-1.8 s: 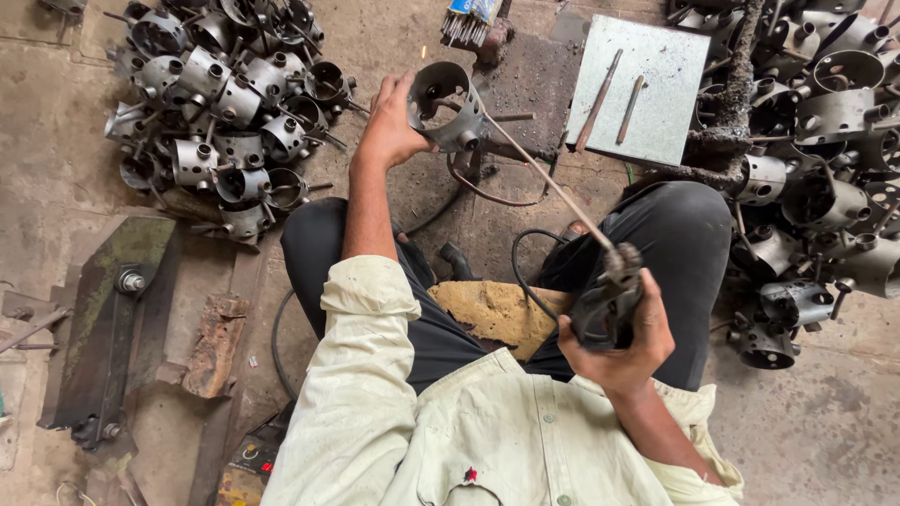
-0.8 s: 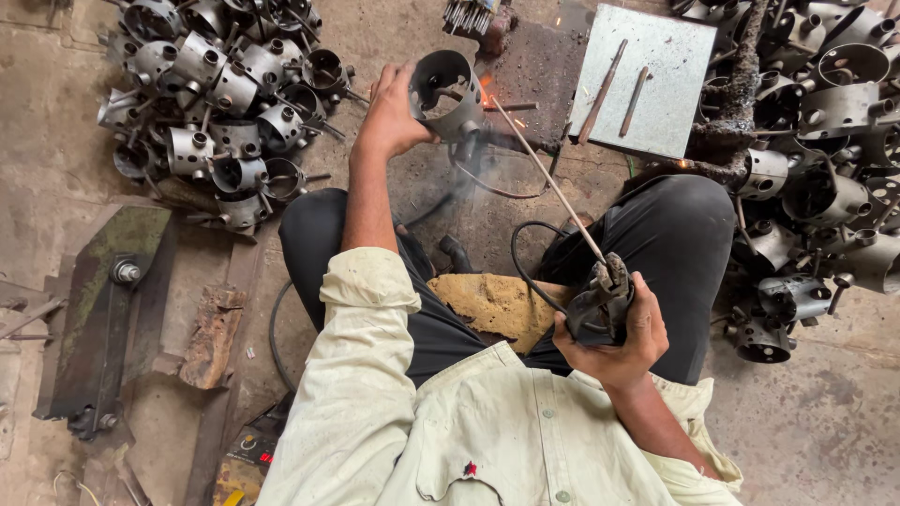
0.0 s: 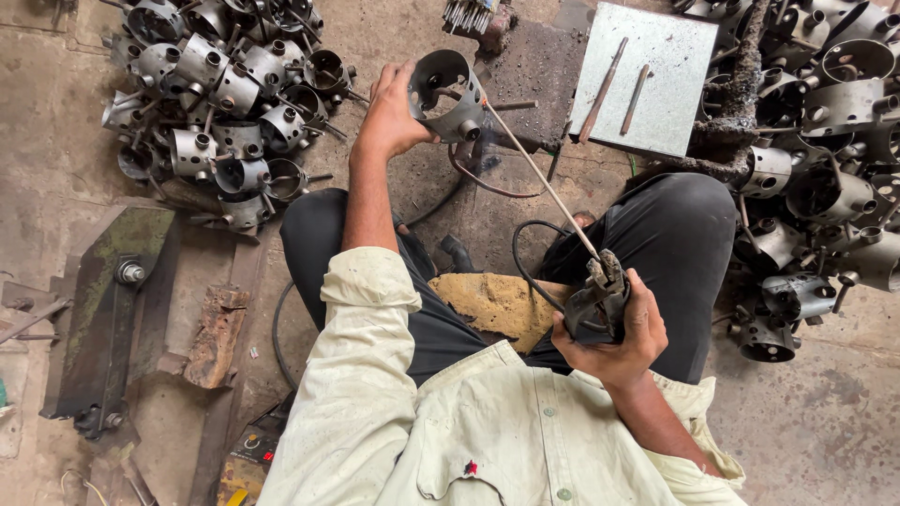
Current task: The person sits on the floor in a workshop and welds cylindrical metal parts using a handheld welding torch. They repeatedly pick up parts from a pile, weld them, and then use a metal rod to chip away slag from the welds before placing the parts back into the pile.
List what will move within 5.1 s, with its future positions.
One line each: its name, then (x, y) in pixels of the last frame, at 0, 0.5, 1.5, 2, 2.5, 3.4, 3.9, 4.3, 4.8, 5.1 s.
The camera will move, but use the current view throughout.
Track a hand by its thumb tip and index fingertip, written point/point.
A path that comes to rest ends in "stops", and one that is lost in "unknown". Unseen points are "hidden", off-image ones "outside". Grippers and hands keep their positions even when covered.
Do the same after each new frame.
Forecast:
perforated metal cylinder with pins: (446, 94) (444, 95) (441, 91) (444, 94) (444, 95) (445, 95) (445, 102) (479, 116) (462, 112) (409, 90)
welding electrode holder with rod: (599, 298) (600, 298) (603, 296) (600, 296) (599, 297) (614, 298) (648, 293) (695, 283) (711, 285) (701, 287)
left hand: (441, 144)/(410, 58) (438, 138)/(409, 56) (434, 139)/(408, 61) (435, 141)/(410, 60) (438, 144)/(411, 60) (436, 141)/(407, 59) (439, 155)/(417, 54) (450, 91)/(443, 68) (413, 141)/(423, 138) (431, 113)/(412, 102)
right hand: (564, 311)/(631, 266) (559, 312)/(632, 271) (561, 312)/(635, 272) (562, 310)/(632, 264) (558, 311)/(628, 266) (569, 308)/(650, 267) (593, 302)/(687, 262) (628, 288)/(740, 261) (643, 291)/(758, 267) (632, 296)/(750, 275)

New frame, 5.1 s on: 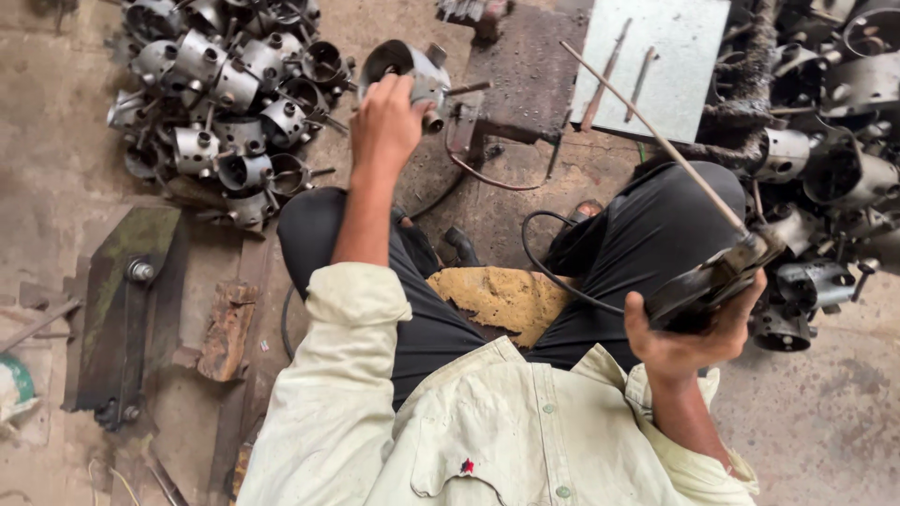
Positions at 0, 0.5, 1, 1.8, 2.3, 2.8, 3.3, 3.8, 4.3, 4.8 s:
perforated metal cylinder with pins: (405, 82) (432, 90) (439, 90) stops
welding electrode holder with rod: (706, 284) (614, 298) (606, 290) (611, 291) (610, 288) (617, 281) (620, 277) (621, 273) (635, 271) (628, 273)
left hand: (429, 104)/(410, 94) (421, 123)/(434, 92) (416, 117)/(432, 103) (418, 111)/(432, 102) stops
right hand: (634, 293)/(758, 272) (569, 311)/(654, 265) (567, 308)/(640, 257) (568, 307)/(647, 254) (570, 305)/(642, 252) (573, 303)/(645, 246) (576, 299)/(653, 241) (575, 296)/(647, 237) (581, 293)/(665, 234) (579, 296)/(659, 237)

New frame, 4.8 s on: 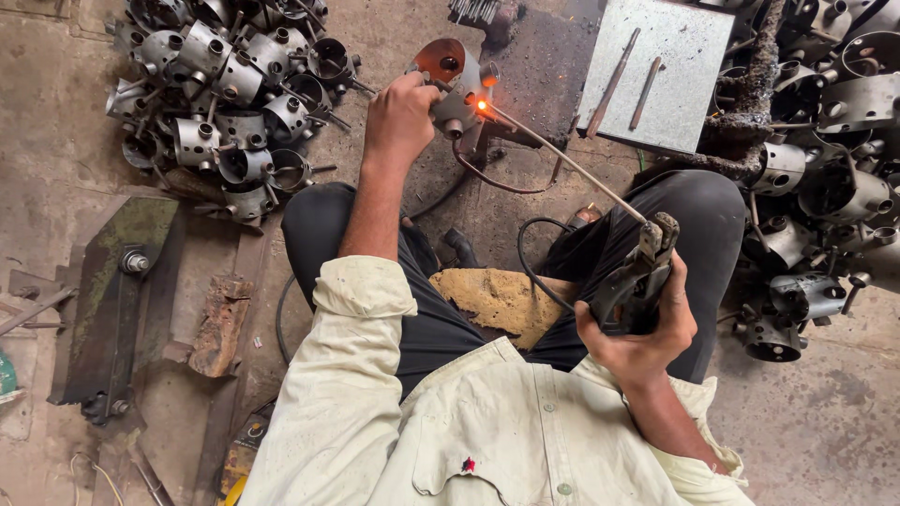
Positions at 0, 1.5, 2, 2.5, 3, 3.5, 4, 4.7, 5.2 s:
perforated metal cylinder with pins: (447, 82) (461, 75) (462, 75) (450, 69) (407, 71) (447, 77) (486, 80) (498, 91) (480, 97)
welding electrode holder with rod: (636, 278) (611, 288) (614, 286) (800, 279) (780, 271) (745, 299) (741, 305) (744, 320) (747, 333)
left hand: (421, 106)/(435, 101) (468, 103)/(470, 100) (464, 106)/(465, 100) (455, 104)/(458, 84) (417, 102)/(421, 89) (442, 127)/(458, 115) (456, 143)/(477, 119) (470, 138)/(484, 127) (462, 140)/(479, 127)
right hand: (585, 300)/(669, 243) (571, 302)/(650, 260) (566, 301)/(647, 256) (743, 281)/(826, 262) (827, 282)/(781, 272) (753, 285)/(707, 297) (742, 275)/(739, 289) (738, 215)/(744, 207) (618, 161)/(644, 184)

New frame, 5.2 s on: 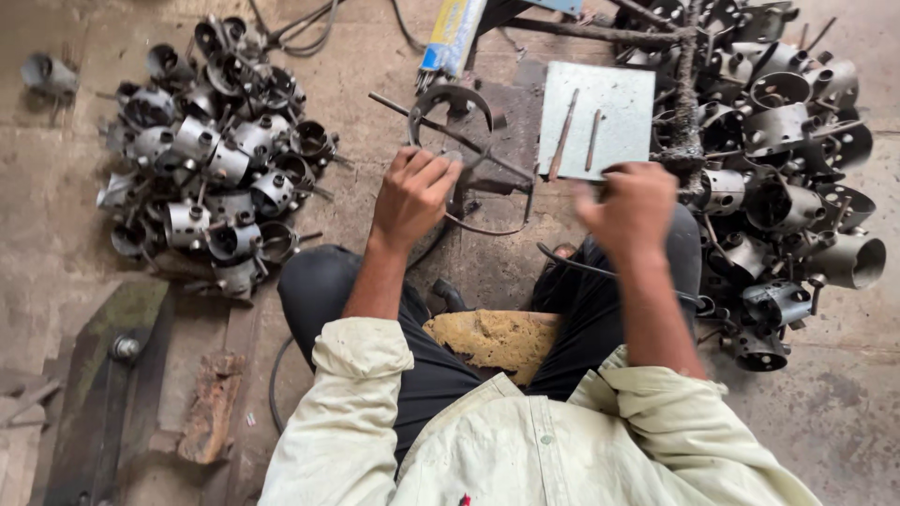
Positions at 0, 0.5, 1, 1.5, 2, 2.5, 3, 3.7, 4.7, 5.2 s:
perforated metal cylinder with pins: (450, 128) (325, 135) hidden hidden hidden hidden (248, 164) stops
perforated metal cylinder with pins: (848, 261) (848, 261) (848, 261) (848, 261) (880, 293) (868, 219) (431, 163) (431, 168) (420, 165) (440, 167)
flat-tipped metal chisel rod: (562, 135) (562, 135) (562, 135) (562, 135) (562, 135) (562, 135) (562, 135) (561, 143) (504, 153) (573, 111)
left hand: (440, 177)/(453, 164) (340, 143)/(334, 128) (363, 112)/(360, 98) (343, 124)/(342, 104) (385, 161)/(390, 139) (426, 154)/(428, 121) (375, 133)/(368, 119) (404, 152)/(421, 121) (430, 140)/(399, 119) (434, 152)/(422, 116)
right hand: (576, 184)/(602, 201) (622, 185)/(632, 178) (648, 197)/(649, 188) (722, 334)/(725, 332) (833, 290)/(876, 293) (864, 238)/(869, 233) (445, 187)/(441, 178) (556, 141)/(568, 143) (494, 154)/(500, 148) (565, 111)/(574, 108)

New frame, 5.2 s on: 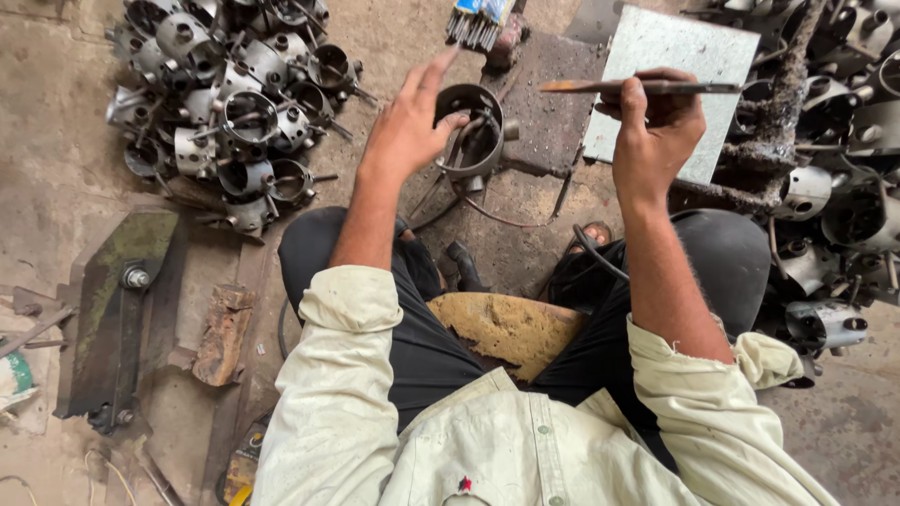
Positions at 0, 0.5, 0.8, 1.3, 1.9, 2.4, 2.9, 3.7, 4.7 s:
perforated metal cylinder with pins: (467, 131) (441, 148) (440, 143) (442, 145) (439, 141) (440, 117) (443, 120) (437, 108) (441, 107)
flat-tipped metal chisel rod: (640, 87) (642, 97) (569, 162) (538, 166) (555, 95) (542, 101) (552, 113) stops
left hand: (461, 114)/(452, 67) (394, 138)/(402, 92) (397, 135)/(416, 92) (398, 141)/(406, 96) (454, 148)/(401, 87) (400, 162)/(449, 88) (451, 160)/(436, 62) (432, 156)/(438, 64) (424, 148)/(432, 54)
right hand: (629, 83)/(641, 80) (637, 90)/(645, 82) (546, 157)/(550, 147) (519, 158)/(524, 154) (547, 104)/(544, 96) (543, 134)/(536, 106) (741, 120)/(745, 106) (751, 320)/(716, 315) outside/(876, 296)

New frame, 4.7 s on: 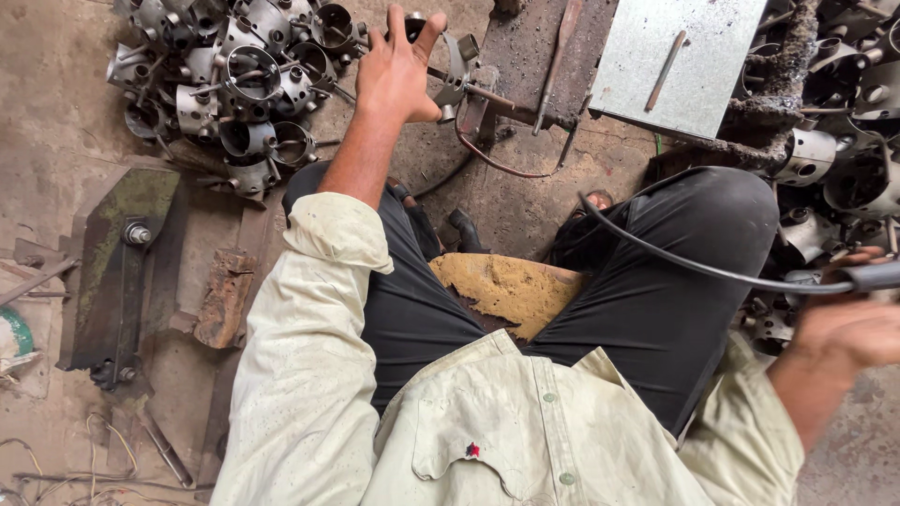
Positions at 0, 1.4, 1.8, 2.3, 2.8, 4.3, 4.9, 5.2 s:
welding electrode holder with rod: (872, 277) (590, 258) (587, 255) (593, 253) (591, 249) (610, 250) (598, 261) (622, 262)
perforated metal cylinder with pins: (440, 67) (443, 59) (442, 58) (443, 59) (443, 58) (443, 58) (441, 67) (459, 60)
left hand: (423, 111)/(432, 9) (436, 102)/(402, 33) (433, 100)/(402, 36) (431, 103)/(403, 34) (432, 107)/(414, 25) (432, 103)/(410, 26) (438, 103)/(424, 4) (436, 101)/outside
right hand: outside/(878, 267) (558, 276)/(616, 220) (557, 276)/(613, 220) (563, 275)/(623, 220) (553, 272)/(617, 215) (570, 270)/(640, 218) (561, 278)/(629, 226) (573, 275)/(657, 233)

